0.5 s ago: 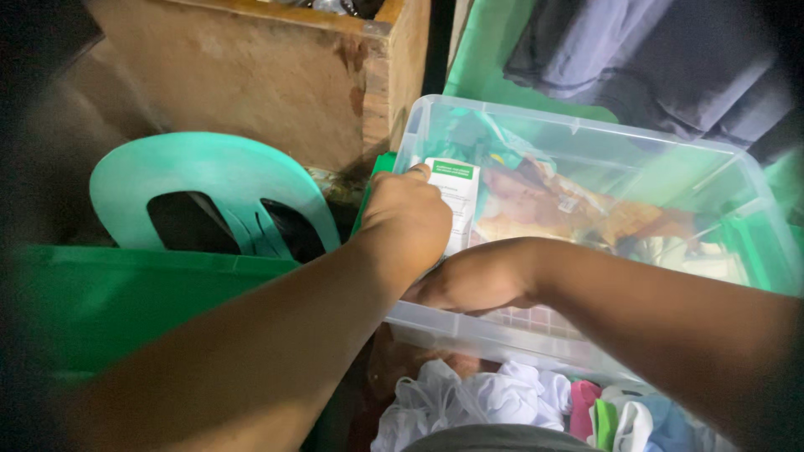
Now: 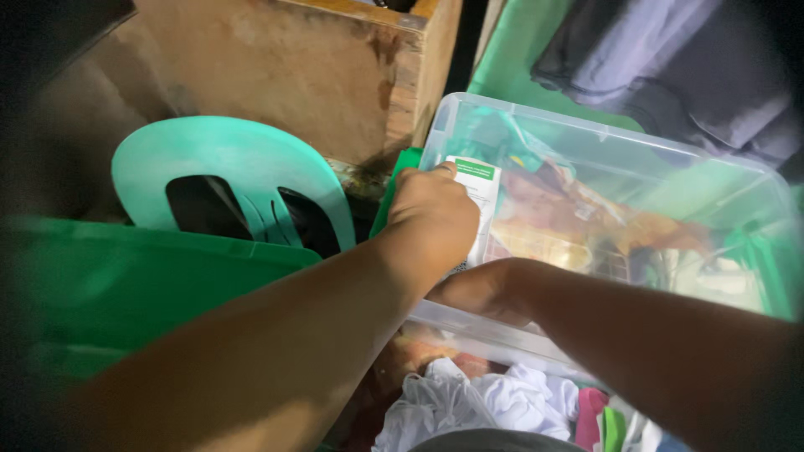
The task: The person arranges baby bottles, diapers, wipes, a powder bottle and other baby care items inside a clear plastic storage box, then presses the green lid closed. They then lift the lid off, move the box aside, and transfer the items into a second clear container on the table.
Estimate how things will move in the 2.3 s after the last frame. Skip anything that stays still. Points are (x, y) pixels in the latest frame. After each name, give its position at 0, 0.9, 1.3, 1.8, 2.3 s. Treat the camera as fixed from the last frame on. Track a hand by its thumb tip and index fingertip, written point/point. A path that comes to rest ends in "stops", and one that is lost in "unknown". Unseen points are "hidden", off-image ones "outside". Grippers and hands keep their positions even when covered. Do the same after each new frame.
white carton with green label: (470, 208) (467, 225) stops
left hand: (449, 230)/(450, 225) (442, 228)/(442, 224) (436, 235)/(439, 228) (435, 230)/(436, 226) (427, 248)/(432, 236)
right hand: (408, 323)/(391, 339) (592, 331)/(617, 354) (583, 344)/(599, 366) (574, 335)/(591, 360) (586, 372)/(575, 362)

